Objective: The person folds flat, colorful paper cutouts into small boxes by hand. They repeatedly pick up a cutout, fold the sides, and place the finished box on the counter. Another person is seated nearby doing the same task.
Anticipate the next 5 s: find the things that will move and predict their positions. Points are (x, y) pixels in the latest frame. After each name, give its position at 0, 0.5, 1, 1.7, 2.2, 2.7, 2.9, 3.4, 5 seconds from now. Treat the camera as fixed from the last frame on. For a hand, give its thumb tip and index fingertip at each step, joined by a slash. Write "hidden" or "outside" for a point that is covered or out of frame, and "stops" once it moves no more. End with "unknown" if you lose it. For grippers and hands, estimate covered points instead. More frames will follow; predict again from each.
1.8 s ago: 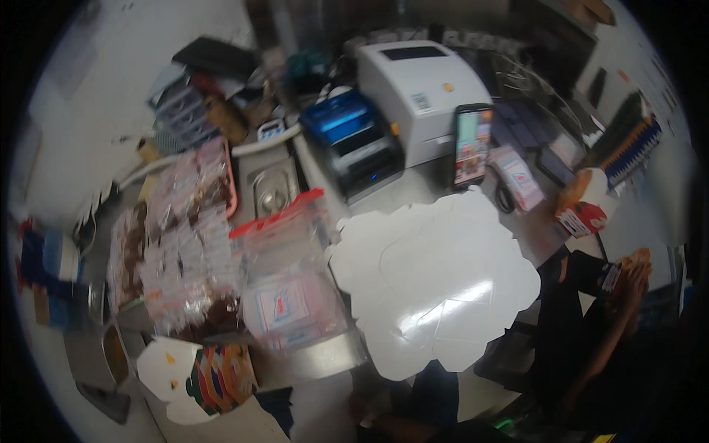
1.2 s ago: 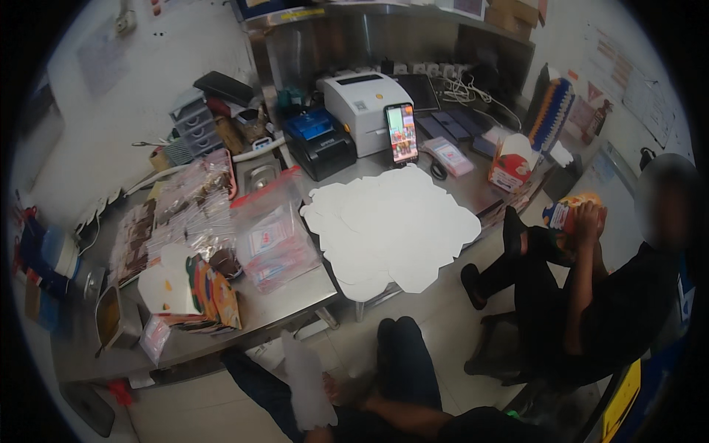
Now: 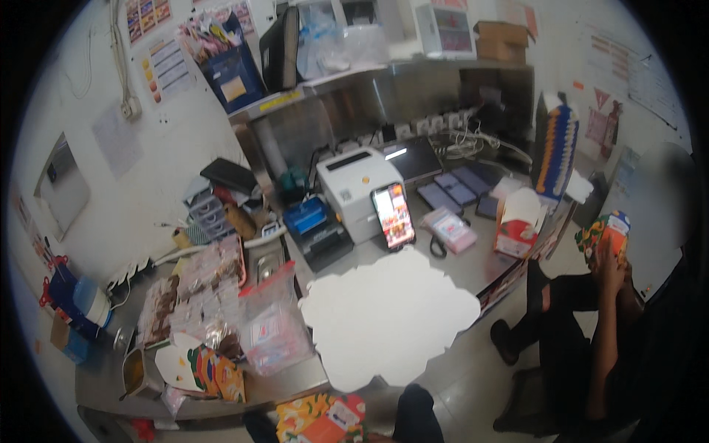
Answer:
colorful paper box cutout: (322, 422) (346, 428) outside outside outside outside outside outside outside
left hand: (317, 424)/(307, 420) outside outside outside outside outside outside outside outside
right hand: (359, 442)/(351, 435) (380, 442)/(377, 434) (401, 433)/(397, 421) outside outside outside outside outside outside

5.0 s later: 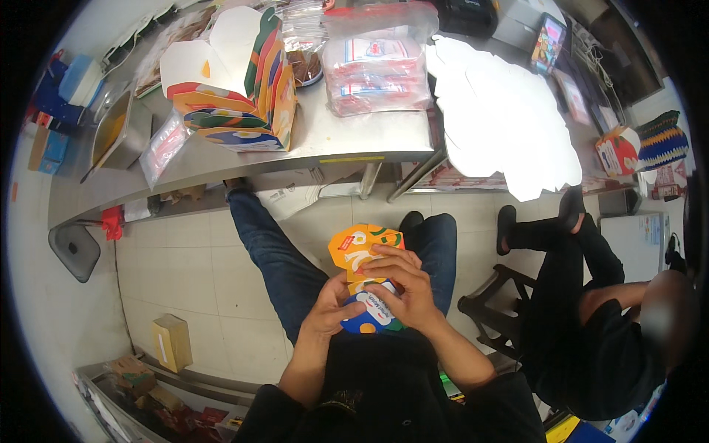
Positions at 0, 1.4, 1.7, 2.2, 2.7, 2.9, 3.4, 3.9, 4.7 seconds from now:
colorful paper box cutout: (367, 275) (362, 268) (361, 265) (370, 271) (367, 275) (373, 269) (401, 255) (391, 258) (375, 282)
left hand: (362, 303)/(370, 272) (356, 269)/(361, 256) (382, 282)/(372, 256) (378, 293)/(372, 265) (382, 301)/(375, 265) (386, 294)/(379, 256) (382, 328)/(394, 290) (368, 275)/(376, 263) (338, 295)/(373, 263)
right hand: (371, 292)/(369, 272) (371, 273)/(386, 237) (379, 267)/(381, 238) (375, 302)/(379, 240) (370, 300)/(381, 244) (379, 311)/(399, 233) (410, 257)/(430, 226) (390, 284)/(395, 256) (400, 266)/(405, 264)

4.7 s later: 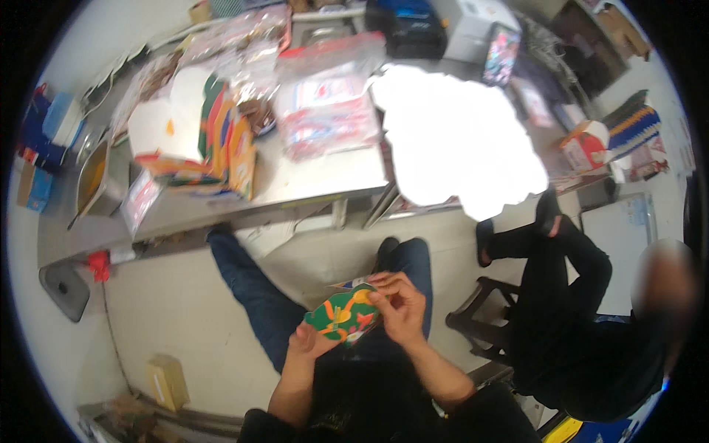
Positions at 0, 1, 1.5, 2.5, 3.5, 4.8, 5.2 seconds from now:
colorful paper box cutout: (346, 312) (345, 318) (349, 321) (336, 323) (350, 304) (340, 289) (349, 285)
left hand: (311, 329)/(343, 295) (343, 311)/(346, 298) (348, 316)/(350, 303) (345, 321)/(344, 306) (335, 322)/(345, 294) (340, 291)/(344, 272) (346, 290)/(350, 276)
right hand: (368, 295)/(373, 293) (371, 305)/(361, 298) (378, 314)/(365, 302) (357, 311)/(349, 293) (350, 319)/(346, 298) (361, 309)/(369, 301) (370, 291)/(384, 298)

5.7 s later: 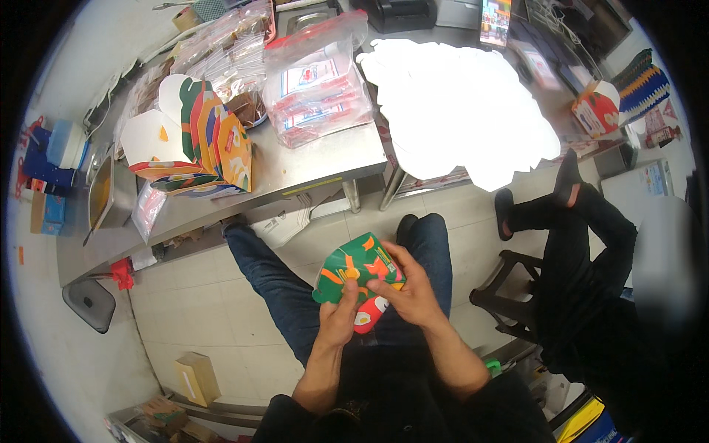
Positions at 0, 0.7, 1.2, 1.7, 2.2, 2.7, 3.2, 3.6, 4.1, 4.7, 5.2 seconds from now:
colorful paper box cutout: (360, 277) (373, 282) (370, 283) (344, 291) (164, 37) (213, 112) (197, 126) (154, 137) stops
colorful paper box cutout: hidden hidden hidden hidden hidden hidden hidden (480, 108) (533, 150) (357, 260) (361, 266)
stack of folded colorful boxes: (192, 142) (192, 142) (192, 142) (192, 142) (192, 142) (206, 159) (192, 172) (178, 156) stops
left hand: (352, 280)/(355, 259) (387, 313)/(360, 264) (381, 307)/(346, 256) (370, 321)/(332, 250) (279, 203)/(175, 196) (260, 161)/(191, 164) (245, 163)/(177, 167) (306, 204)/(218, 197) (451, 210)/(466, 166) (308, 262)/(312, 258) (315, 259)/(287, 247)
right hand: (372, 277)/(377, 245) (370, 316)/(410, 232) (377, 323)/(397, 245) (394, 288)/(384, 279) (211, 152)/(146, 110) (235, 119)/(218, 120) (188, 148)/(191, 131) (408, 241)/(412, 229) (407, 280)/(414, 269) (406, 262)/(399, 256) (414, 263)/(410, 256)

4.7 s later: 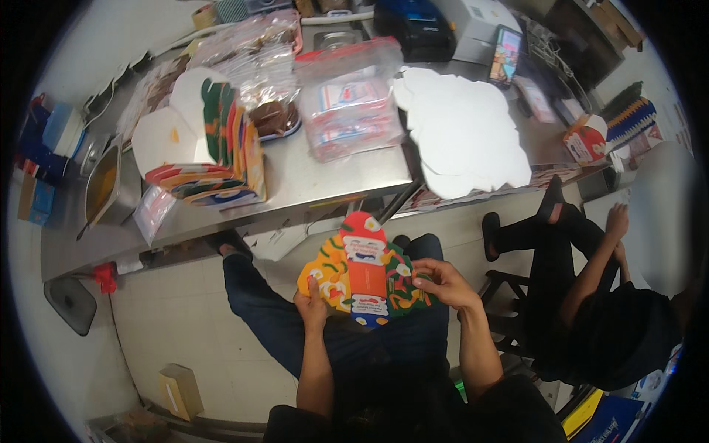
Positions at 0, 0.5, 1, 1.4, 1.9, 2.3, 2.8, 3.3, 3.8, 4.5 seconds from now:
colorful paper box cutout: (364, 276) (372, 280) (377, 288) (386, 296) (382, 300) (364, 311) (351, 278) (359, 283) (356, 290) (366, 320)
left hand: (312, 278)/(315, 274) (322, 274)/(293, 262) (358, 310)/(361, 291) (351, 323)/(357, 301) (334, 335)/(362, 305) (344, 310)/(353, 297) (352, 303)/(352, 281) (354, 303)/(357, 283) (345, 313)/(347, 289) (382, 343)/(376, 322)
right hand: (415, 276)/(406, 271) (421, 277)/(417, 271) (382, 287)/(373, 268) (359, 324)/(354, 293) (364, 330)/(357, 306) (372, 344)/(368, 329) (380, 312)/(386, 306) (387, 303)/(398, 308) (373, 314)/(377, 264) (369, 300)/(367, 260)

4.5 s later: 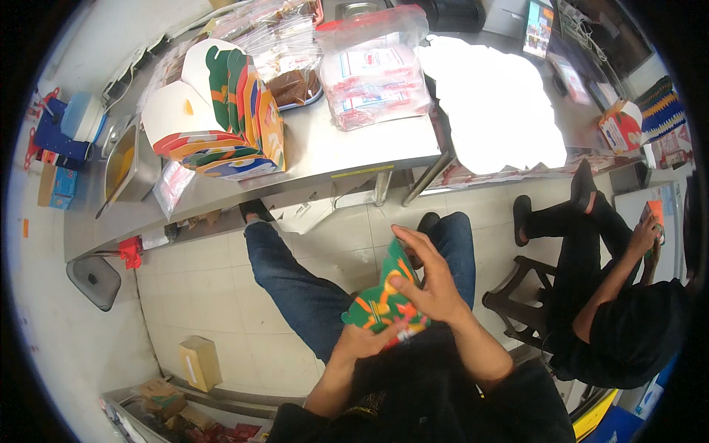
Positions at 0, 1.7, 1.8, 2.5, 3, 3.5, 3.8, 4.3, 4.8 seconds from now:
colorful paper box cutout: (389, 299) (393, 305) (396, 305) (407, 306) (399, 311) (391, 316) (383, 318) (388, 316) (390, 308)
left hand: (403, 324)/(399, 302) (398, 301)/(399, 284) (399, 300)/(399, 283) (403, 310)/(407, 294) (402, 313)/(404, 297) (396, 320)/(397, 307) (388, 313)/(390, 307) (392, 304)/(393, 303) (395, 303)/(395, 302)
right hand: (393, 278)/(395, 234) (416, 287)/(411, 282) (416, 289)/(410, 280) (424, 286)/(421, 276) (415, 293)/(408, 285) (411, 305)/(402, 290) (403, 306)/(393, 295) (399, 297)/(398, 293) (400, 296)/(401, 284)

